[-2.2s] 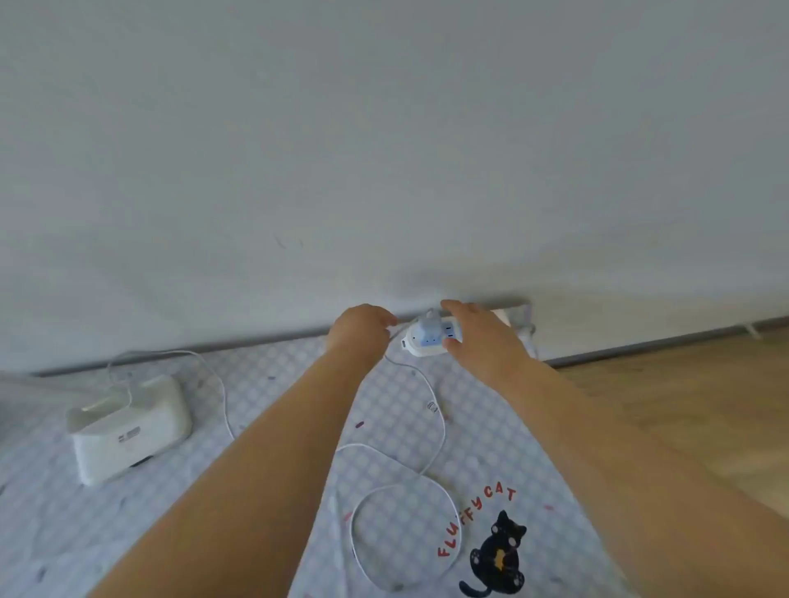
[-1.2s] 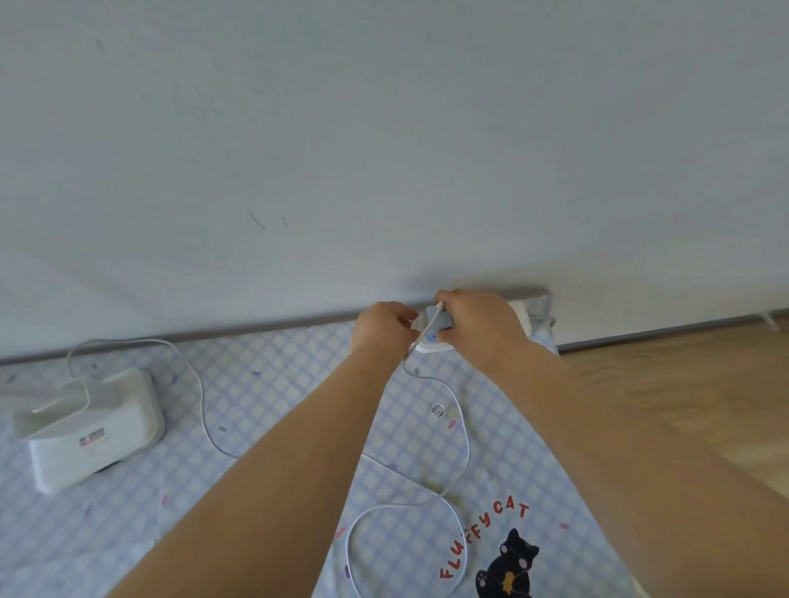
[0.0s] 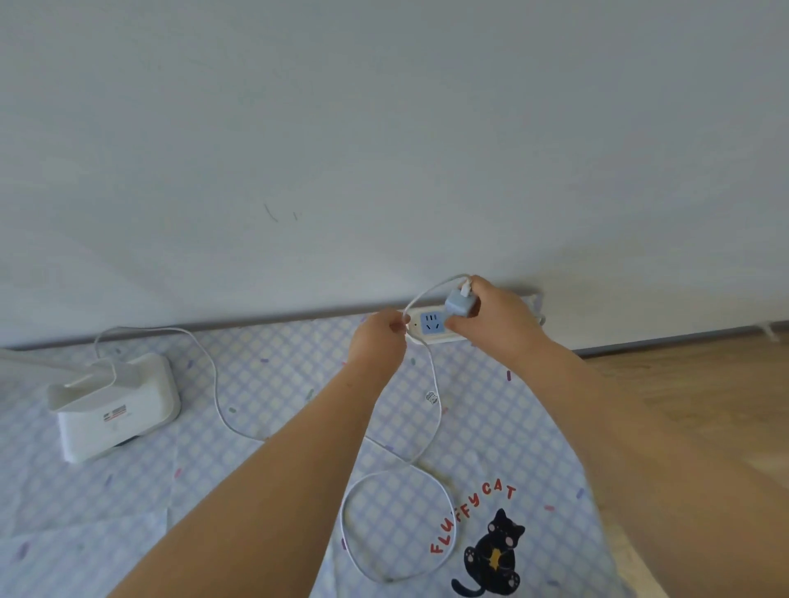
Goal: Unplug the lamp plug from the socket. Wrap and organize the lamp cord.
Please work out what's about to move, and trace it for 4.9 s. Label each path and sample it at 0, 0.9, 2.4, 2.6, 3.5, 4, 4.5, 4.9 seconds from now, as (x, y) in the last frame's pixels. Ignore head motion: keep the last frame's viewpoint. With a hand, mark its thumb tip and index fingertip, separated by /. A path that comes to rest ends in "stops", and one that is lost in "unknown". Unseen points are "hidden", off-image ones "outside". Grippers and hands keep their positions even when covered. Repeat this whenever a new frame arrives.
white lamp cord with blue plug: (460, 302) (488, 339) (440, 426) (452, 443) (422, 504) (443, 462) (399, 528) (382, 539)
left hand: (395, 326)/(409, 321) (398, 338)/(411, 350) (360, 511)/(364, 504) (321, 461)/(319, 488) (346, 445)/(347, 451) (278, 447)/(279, 453) (243, 428)/(275, 399) (254, 410)/(271, 398)
right hand: (450, 320)/(462, 302) (480, 366)/(473, 345) (399, 387)/(400, 422) (414, 414)/(405, 413) (318, 483)/(363, 499) (423, 457)/(428, 471) (369, 542)/(353, 533) (325, 549)/(334, 549)

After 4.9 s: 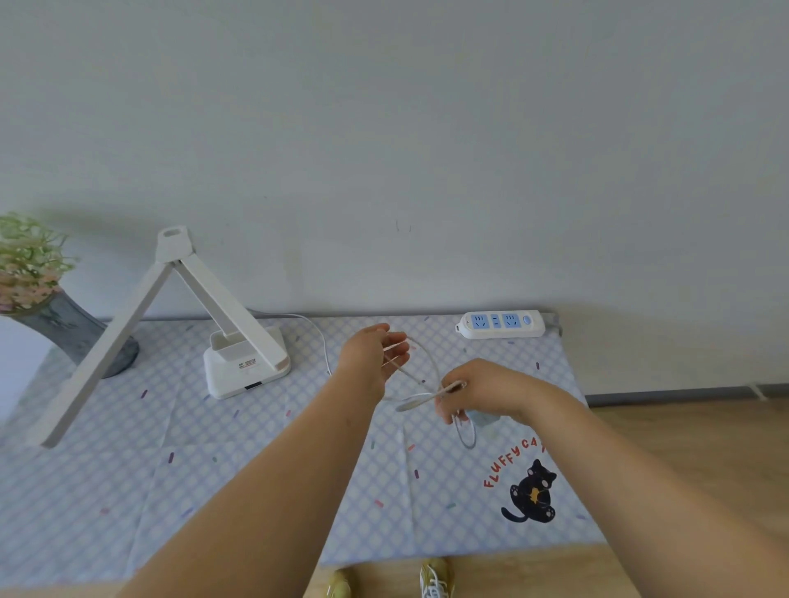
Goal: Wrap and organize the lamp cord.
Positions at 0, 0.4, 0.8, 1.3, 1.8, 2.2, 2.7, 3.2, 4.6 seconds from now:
white lamp cord with blue plug: (473, 413) (519, 362) (542, 353) (475, 399) (432, 415) (432, 410) (429, 407) (413, 373) (294, 350)
left hand: (385, 337)/(393, 333) (408, 393)/(416, 397) (403, 386)/(410, 385) (377, 364)/(388, 361) (374, 367)/(380, 360) (363, 363)/(369, 361) (346, 347)/(350, 348) (296, 360)/(301, 344) (275, 393)/(282, 371)
right hand: (440, 411)/(443, 416) (486, 344)/(485, 356) (506, 337)/(511, 352) (440, 399)/(450, 394) (396, 405)/(405, 408) (396, 395)/(402, 400) (405, 391)/(404, 395) (395, 347)/(400, 356) (270, 335)/(276, 343)

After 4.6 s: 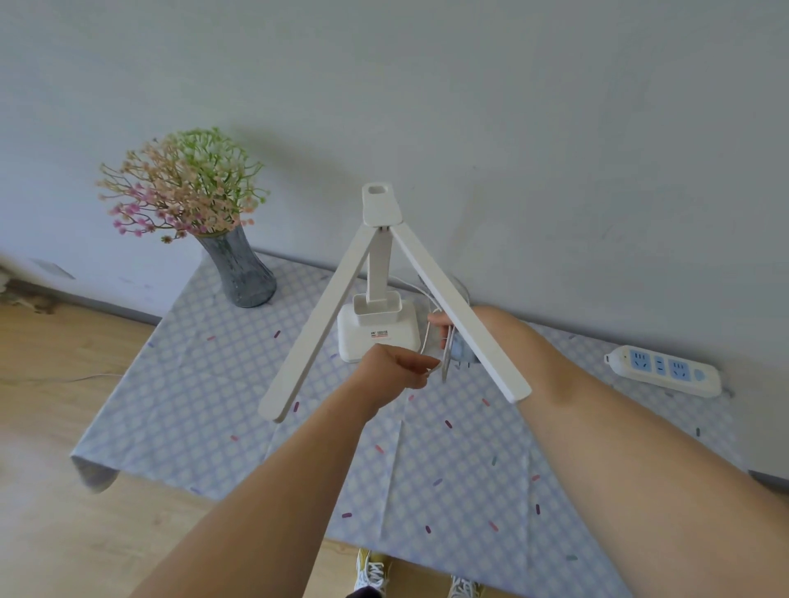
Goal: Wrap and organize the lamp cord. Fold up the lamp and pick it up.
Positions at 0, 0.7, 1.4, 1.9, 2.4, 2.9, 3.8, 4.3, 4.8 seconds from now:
white folding desk lamp: (377, 284) (377, 284) (378, 283) (378, 288) (392, 290) (392, 293) stops
white lamp cord with blue plug: (454, 345) (465, 299) (489, 290) (460, 307) (461, 311) (460, 311) (428, 314) (419, 309) (414, 298)
left hand: (424, 385)/(433, 362) (346, 289)/(357, 288) (349, 253)/(360, 260) (359, 254)/(368, 255) (365, 259)/(371, 258) (373, 263)/(374, 265) (379, 297)/(364, 244) (380, 299)/(382, 244) (375, 286)/(378, 254)
right hand: (431, 322)/(436, 332) (436, 290)/(441, 293) (442, 270)/(442, 274) (406, 292)/(414, 290) (406, 294)/(413, 293) (402, 303)/(410, 296) (398, 332)/(412, 323) (394, 320)/(403, 313) (393, 300)/(408, 301)

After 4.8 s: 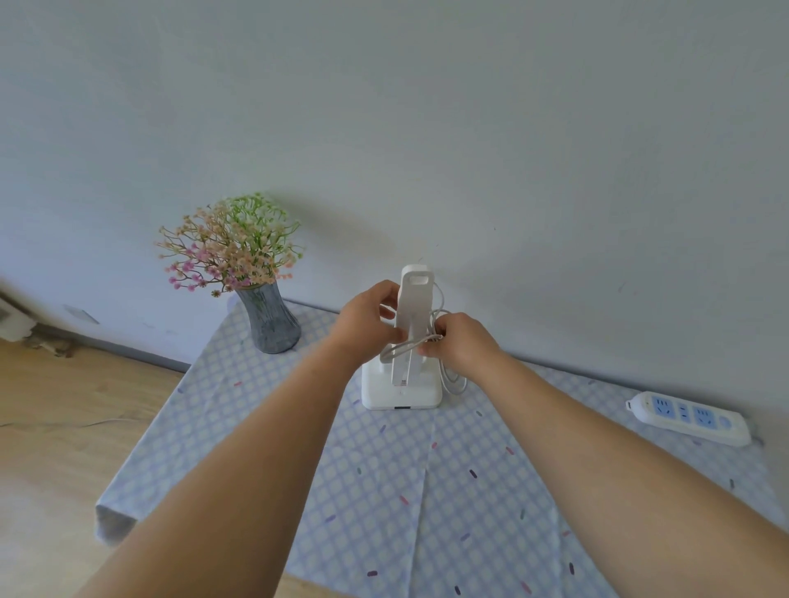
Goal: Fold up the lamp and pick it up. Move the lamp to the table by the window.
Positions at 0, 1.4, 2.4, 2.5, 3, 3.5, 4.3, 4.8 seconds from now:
white folding desk lamp: (408, 339) (409, 340) (381, 359) (369, 367) (295, 445) (105, 548) outside outside
white lamp cord with blue plug: (439, 345) (496, 348) (495, 367) (485, 374) (418, 432) (249, 479) outside outside
left hand: (403, 335)/(405, 304) (430, 353)/(410, 326) (400, 371)/(383, 343) (390, 378)/(370, 349) (326, 449)/(298, 429) (147, 541)/(108, 527) outside outside
right hand: (419, 348)/(433, 348) (473, 348)/(483, 354) (467, 358)/(487, 377) (458, 363)/(479, 383) (385, 428)/(406, 441) (206, 491)/(226, 499) outside outside

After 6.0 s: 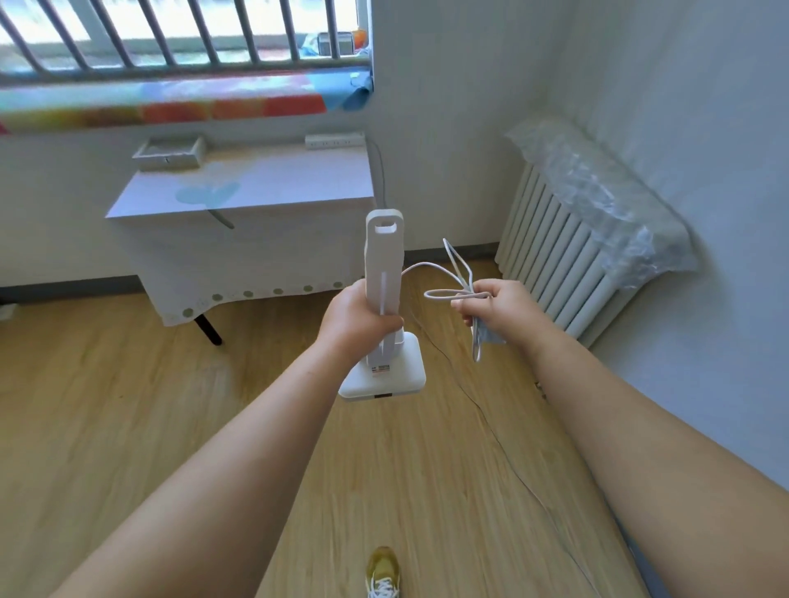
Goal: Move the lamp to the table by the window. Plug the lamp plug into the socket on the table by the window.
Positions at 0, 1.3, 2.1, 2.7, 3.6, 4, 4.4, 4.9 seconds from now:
white folding desk lamp: (383, 308) (301, 134) (253, 94) (248, 94) (237, 106) stops
white lamp cord with blue plug: (476, 312) (351, 136) (292, 104) (289, 103) (277, 113) (282, 121) (281, 121) (294, 128)
left hand: (404, 317)/(390, 297) (310, 139)/(304, 133) (263, 99)/(254, 89) (257, 99)/(248, 89) (244, 110)/(238, 102) (243, 113)/(238, 107) (243, 113)/(237, 105) (246, 133)/(252, 128)
right hand: (451, 301)/(454, 307) (339, 137)/(342, 140) (284, 102)/(291, 109) (280, 102)/(285, 107) (270, 117)/(271, 115) (275, 123)/(276, 125) (275, 126)/(277, 124) (287, 127)/(292, 125)

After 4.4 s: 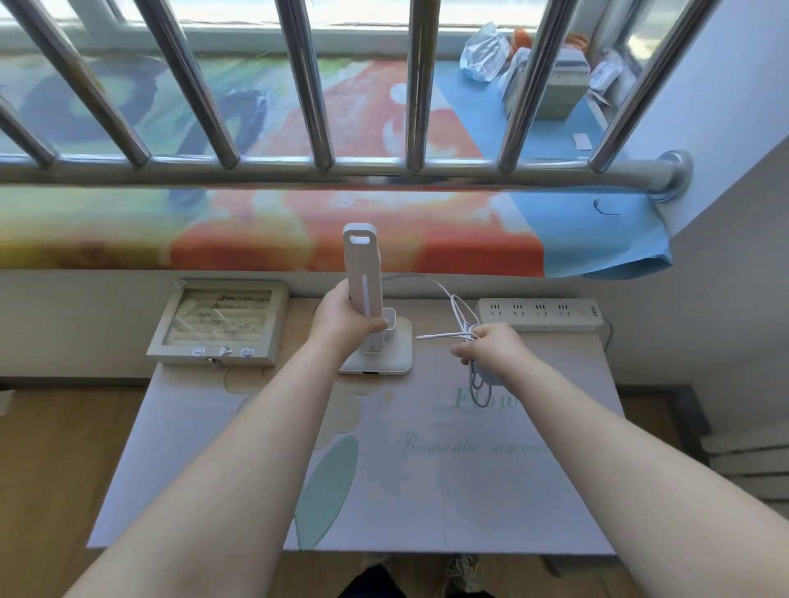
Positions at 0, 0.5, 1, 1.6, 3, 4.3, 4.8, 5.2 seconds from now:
white lamp cord with blue plug: (473, 346) (505, 371) (527, 398) (563, 391) (580, 339) (576, 347) (571, 344) (558, 343)
long all-white power strip: (539, 313) (539, 313) (539, 313) (539, 313) (539, 314) (534, 353) (530, 353) (525, 354)
left hand: (388, 321)/(375, 297) (393, 372)/(409, 371) (488, 356)/(492, 358) (509, 336)/(492, 353) (495, 321)/(500, 299) (486, 358)/(498, 339) (484, 359)/(498, 331) (484, 360)/(496, 331)
right hand: (455, 353)/(467, 359) (484, 359)/(500, 366) (505, 370)/(511, 386) (557, 342)/(552, 385) (575, 344)/(577, 327) (578, 342)/(581, 340) (575, 337)/(582, 340) (553, 333)/(560, 329)

